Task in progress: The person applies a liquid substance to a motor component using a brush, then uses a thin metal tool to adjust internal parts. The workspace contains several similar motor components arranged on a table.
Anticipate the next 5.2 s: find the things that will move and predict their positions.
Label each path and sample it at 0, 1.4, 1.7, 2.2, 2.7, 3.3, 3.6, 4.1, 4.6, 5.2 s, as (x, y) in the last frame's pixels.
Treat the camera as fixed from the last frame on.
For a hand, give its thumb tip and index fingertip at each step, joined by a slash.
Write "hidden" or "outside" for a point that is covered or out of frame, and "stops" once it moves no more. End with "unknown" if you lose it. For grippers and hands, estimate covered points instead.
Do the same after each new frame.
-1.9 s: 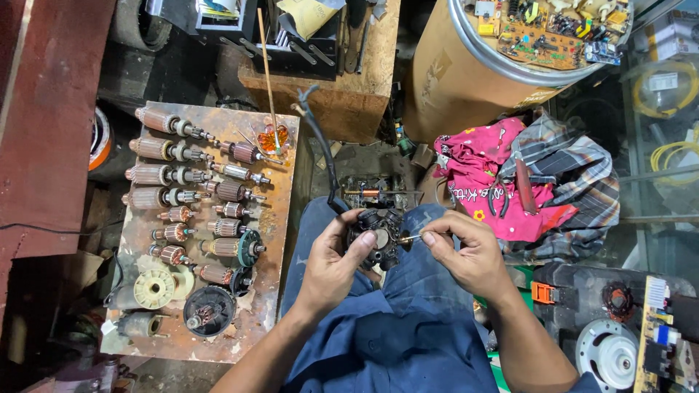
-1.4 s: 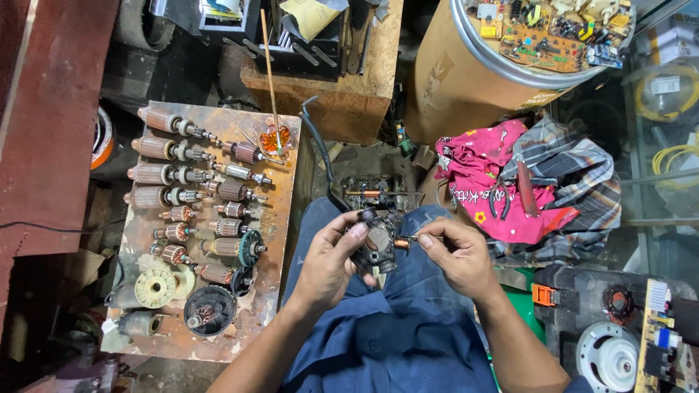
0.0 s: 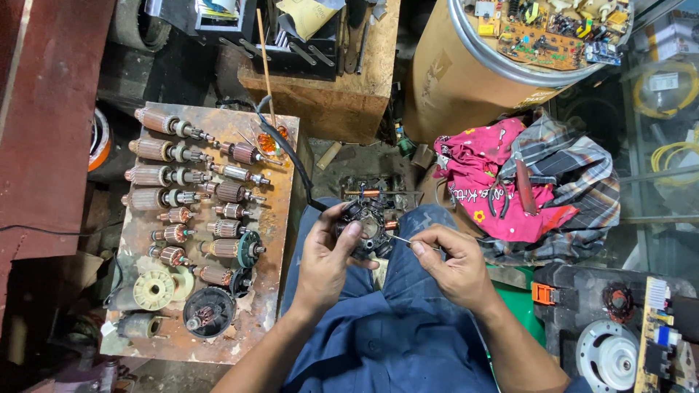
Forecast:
black motor stator with copper coil and cable: (369, 227) (375, 243) (376, 245) (369, 230) (370, 231) (375, 238) (370, 232) (372, 235) (377, 240) (375, 245)
left hand: (354, 225)/(353, 203) (370, 236)/(371, 217) (364, 234)/(370, 219) (354, 228)/(353, 209) (358, 228)/(355, 207) (363, 235)/(359, 212) (356, 230)/(354, 207) (358, 237)/(354, 212) (365, 245)/(365, 209) (360, 246)/(362, 217)

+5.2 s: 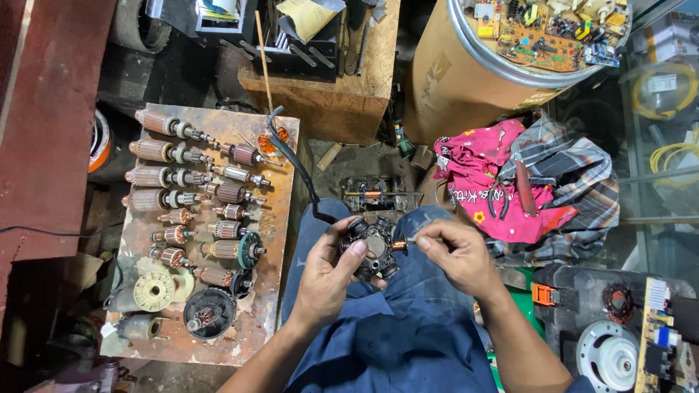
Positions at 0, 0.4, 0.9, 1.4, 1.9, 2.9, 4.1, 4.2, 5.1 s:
thin metal tool: (414, 242) (416, 237) (415, 246) (415, 258) (418, 246) (417, 242) (416, 241) (415, 257) (418, 252)
right hand: (424, 245)/(419, 245) (427, 242)/(422, 243) (425, 252)/(420, 253) (429, 261)/(424, 265) (432, 250)/(425, 253) (426, 249)/(421, 247) (427, 245)/(422, 242) (426, 261)/(421, 263) (434, 255)/(428, 256)

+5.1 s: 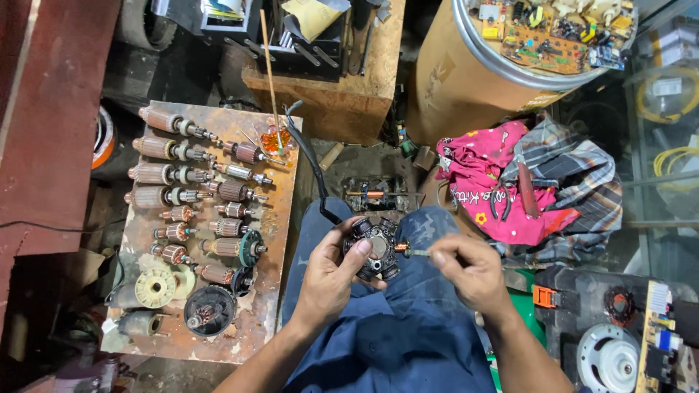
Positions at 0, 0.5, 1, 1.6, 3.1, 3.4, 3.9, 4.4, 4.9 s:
thin metal tool: (423, 253) (422, 238) (422, 255) (427, 242) (424, 246) (422, 259) (426, 242) (424, 247) (424, 264)
right hand: (439, 257)/(432, 258) (436, 243)/(428, 240) (433, 259)/(427, 258) (441, 248)/(434, 247) (438, 249)/(432, 251) (438, 264)/(433, 265) (441, 248)/(434, 247) (435, 253)/(428, 251) (434, 270)/(430, 273)

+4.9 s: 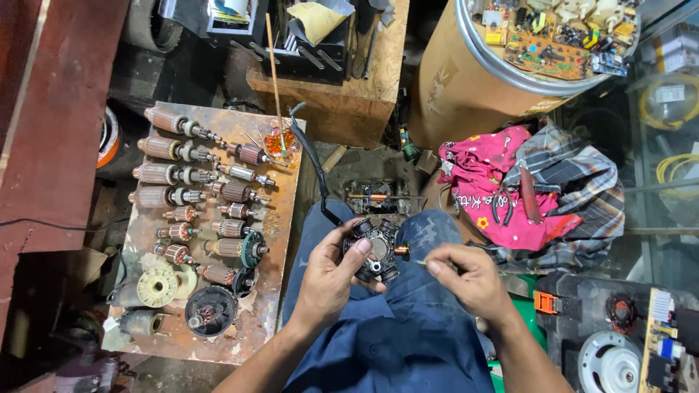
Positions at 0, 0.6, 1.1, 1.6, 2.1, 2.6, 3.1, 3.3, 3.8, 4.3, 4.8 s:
thin metal tool: (423, 262) (428, 253) (428, 240) (424, 244) (423, 255) (421, 262) (423, 264) (423, 249) (424, 269) (424, 252) (421, 248)
right hand: (434, 268)/(429, 270) (446, 256)/(439, 256) (443, 245)/(437, 245) (437, 250)/(431, 248) (436, 261)/(431, 262) (433, 268)/(428, 269) (441, 270)/(434, 268) (435, 254)/(429, 252) (435, 273)/(431, 275) (441, 256)/(434, 255) (433, 254)/(427, 253)

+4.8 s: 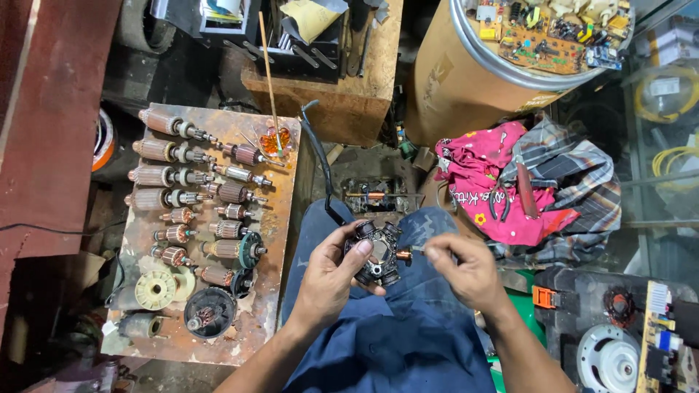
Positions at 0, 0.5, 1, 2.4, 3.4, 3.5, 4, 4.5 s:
thin metal tool: (422, 249) (420, 263) (421, 260) (422, 243) (414, 258) (422, 251) (418, 244) (417, 259)
left hand: (365, 246)/(370, 225) (363, 243)/(370, 221) (364, 243)/(368, 218) (364, 245)/(369, 222) (361, 237)/(360, 213) (363, 242)/(361, 219) stops
right hand: (433, 255)/(427, 255) (436, 268)/(430, 270) (436, 265)/(429, 266) (435, 249)/(428, 246) (425, 261)/(421, 267) (434, 253)/(427, 258) (429, 250)/(423, 250) (427, 262)/(421, 264)

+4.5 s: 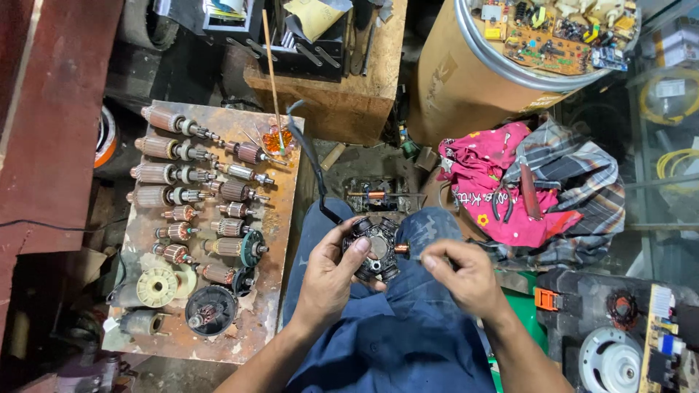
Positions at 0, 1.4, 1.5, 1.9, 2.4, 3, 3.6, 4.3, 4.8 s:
thin metal tool: (419, 259) (423, 243) (420, 252) (419, 249) (420, 257) (416, 258) (414, 256) (420, 253) (413, 255)
right hand: (429, 262)/(423, 264) (436, 250)/(429, 247) (430, 259)/(424, 257) (428, 256)/(422, 253) (435, 261)/(429, 263) (428, 264)/(421, 266) (429, 263)/(421, 264) (434, 259)/(428, 257) (427, 262)/(421, 261)

